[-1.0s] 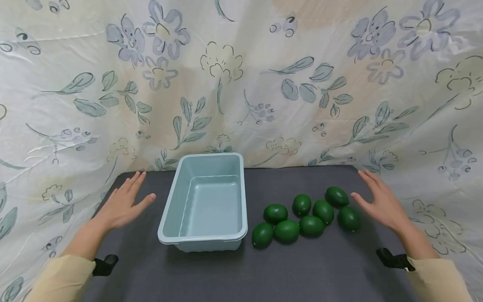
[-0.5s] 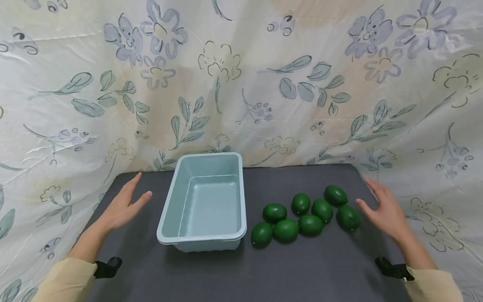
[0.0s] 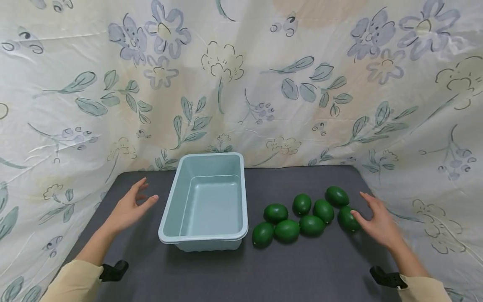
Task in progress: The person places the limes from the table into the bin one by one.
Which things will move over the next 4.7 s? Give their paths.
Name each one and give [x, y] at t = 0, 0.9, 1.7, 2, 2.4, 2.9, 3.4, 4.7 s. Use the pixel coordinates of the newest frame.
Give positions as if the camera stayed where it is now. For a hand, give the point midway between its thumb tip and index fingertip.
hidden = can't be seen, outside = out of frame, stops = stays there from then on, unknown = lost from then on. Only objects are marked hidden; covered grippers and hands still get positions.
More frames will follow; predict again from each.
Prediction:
green lime: [348, 219] [350, 218] [348, 218] [349, 217] [351, 212] [344, 205] [329, 197] [285, 180]
left hand: [150, 187] [169, 193] [172, 195] stops
right hand: [359, 202] [352, 212] [348, 214] [349, 214] [351, 209] [344, 201] [328, 194] [284, 177]

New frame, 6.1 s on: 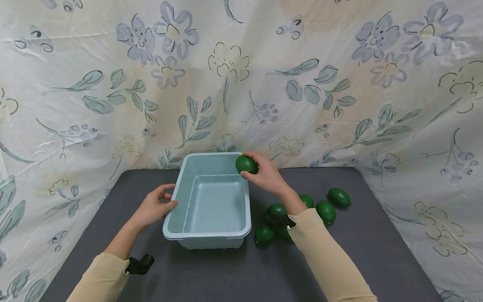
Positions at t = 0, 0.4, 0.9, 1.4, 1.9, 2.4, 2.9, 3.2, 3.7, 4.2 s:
green lime: [246, 165] [235, 167] [220, 172] [206, 203] stops
right hand: [244, 163] [232, 166] [218, 171] [218, 170] [230, 171] [255, 174] [284, 173] [300, 172] [322, 175] [338, 178]

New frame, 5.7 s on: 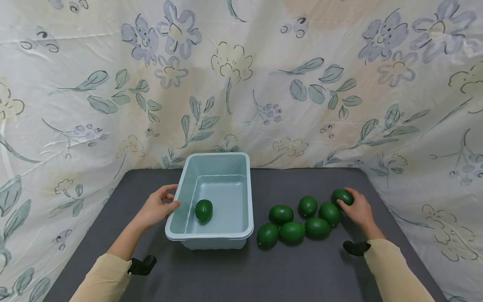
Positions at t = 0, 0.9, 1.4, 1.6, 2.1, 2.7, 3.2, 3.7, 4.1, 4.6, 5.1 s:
green lime: [343, 198] [341, 187] [330, 180] [323, 177] [308, 171] [284, 168] [265, 167] [248, 164] [237, 165] [227, 168] [221, 172]
right hand: [345, 195] [342, 184] [331, 176] [324, 174] [309, 168] [284, 165] [265, 164] [247, 162] [236, 163] [225, 166] [219, 170]

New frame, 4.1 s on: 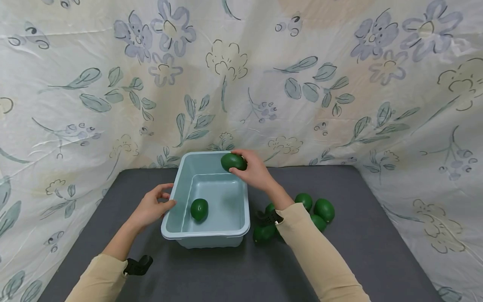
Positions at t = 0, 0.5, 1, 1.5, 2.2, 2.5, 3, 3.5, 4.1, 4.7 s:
green lime: [233, 163] [223, 166] [217, 169] [213, 225] stops
right hand: [232, 161] [221, 164] [214, 169] [221, 165] [237, 167] [249, 173] [274, 182] [302, 183] [323, 192] [327, 201]

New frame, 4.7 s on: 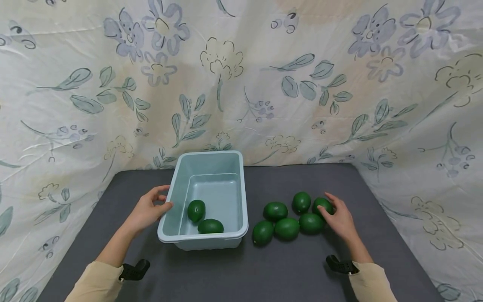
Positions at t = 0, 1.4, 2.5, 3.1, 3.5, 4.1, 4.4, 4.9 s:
green lime: [323, 208] [325, 200] [301, 186] [284, 179] [274, 173] [258, 167] [250, 166] [234, 166]
right hand: [325, 200] [326, 195] [300, 182] [283, 174] [274, 167] [258, 161] [249, 160] [235, 161]

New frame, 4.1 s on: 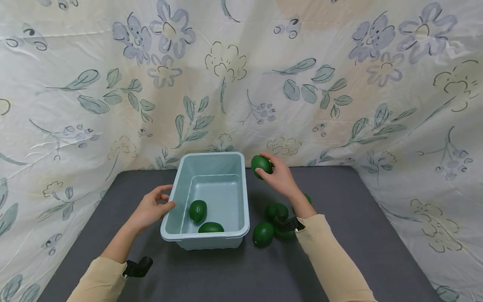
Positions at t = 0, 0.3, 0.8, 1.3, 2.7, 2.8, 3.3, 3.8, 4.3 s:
green lime: [261, 166] [253, 165] [238, 164] [226, 167] [211, 192] stops
right hand: [260, 162] [251, 161] [237, 162] [226, 165] [225, 163] [228, 164] [254, 164] [277, 170] [295, 179]

